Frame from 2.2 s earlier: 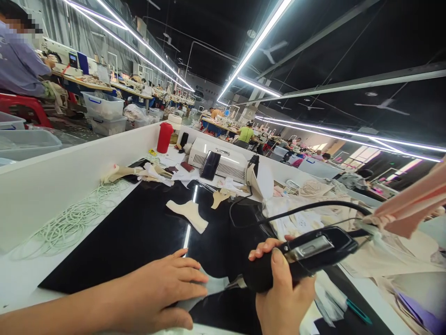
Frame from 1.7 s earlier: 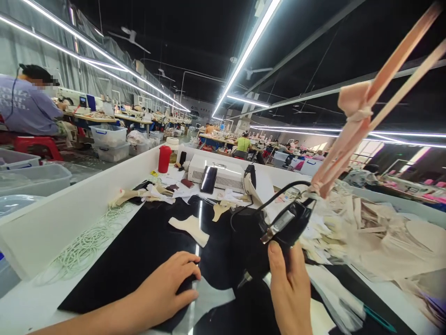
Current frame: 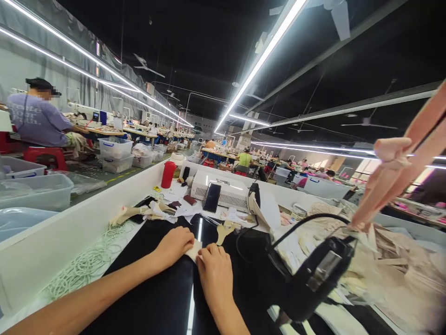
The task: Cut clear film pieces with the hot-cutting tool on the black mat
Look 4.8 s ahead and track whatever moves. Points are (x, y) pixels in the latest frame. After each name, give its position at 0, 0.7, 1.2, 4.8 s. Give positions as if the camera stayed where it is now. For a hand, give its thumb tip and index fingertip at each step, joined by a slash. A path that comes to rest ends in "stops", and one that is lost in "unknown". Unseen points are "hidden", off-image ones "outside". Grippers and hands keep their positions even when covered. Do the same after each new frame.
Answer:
left hand: (196, 245)/(195, 238) (225, 320)/(234, 326) outside outside
right hand: (202, 256)/(198, 256) outside outside outside

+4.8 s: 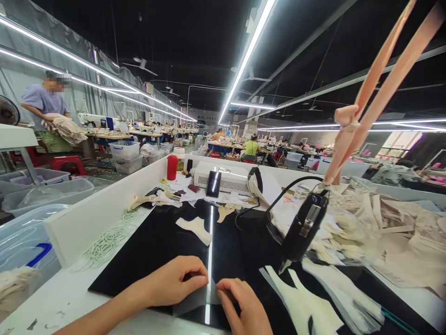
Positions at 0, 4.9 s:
clear film piece: (203, 300) (212, 280)
left hand: (209, 280)/(209, 290) (310, 328)/outside
right hand: (222, 290)/(217, 297) (381, 256)/(365, 256)

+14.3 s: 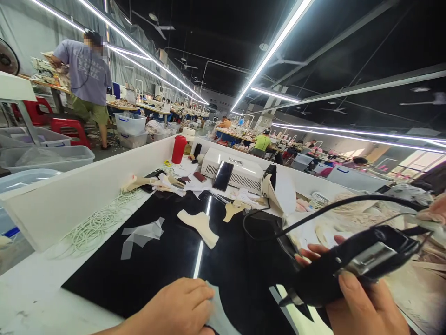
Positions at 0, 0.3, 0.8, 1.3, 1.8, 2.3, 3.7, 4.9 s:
black hot-cutting tool: (352, 265) (321, 266) (282, 251) (283, 249) (273, 246) (269, 245) (349, 305) (357, 312)
left hand: (217, 323)/(210, 312) (219, 329)/(209, 313) (218, 323)/(207, 316) (217, 320)/(209, 314) (216, 322)/(209, 315) (217, 320)/(207, 317) outside/(220, 318) outside/(222, 318)
right hand: (331, 260)/(325, 247) (291, 257)/(305, 236) (257, 244)/(272, 234) (257, 241)/(271, 233) (251, 236)/(264, 228) (250, 235)/(263, 229) (309, 285)/(322, 272) (308, 291)/(324, 275)

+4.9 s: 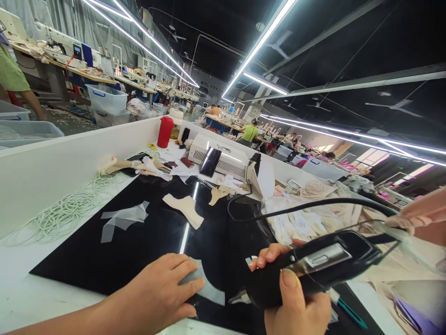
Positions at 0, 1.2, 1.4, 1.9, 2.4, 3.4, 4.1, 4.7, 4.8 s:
black hot-cutting tool: (312, 270) (223, 232) (220, 231) (221, 241) (266, 241) (253, 246) (243, 250) (278, 245) (276, 242)
clear film piece: (203, 285) (172, 282) (171, 282) (171, 282) (185, 293) (184, 290) (181, 293) (188, 269) (190, 271)
left hand: (200, 308)/(203, 286) (150, 270)/(162, 269) (149, 266)/(162, 268) (146, 270)/(164, 274) (169, 282)/(186, 277) outside/(200, 275) (171, 334)/(200, 275) (172, 236)/(179, 247) (178, 248)/(188, 249)
right hand: (277, 258)/(291, 244) (198, 228)/(213, 216) (198, 226)/(212, 216) (199, 234)/(212, 221) (241, 229)/(255, 222) (229, 238)/(239, 226) (220, 243)/(231, 227) (252, 232)/(265, 225) (251, 231)/(264, 224)

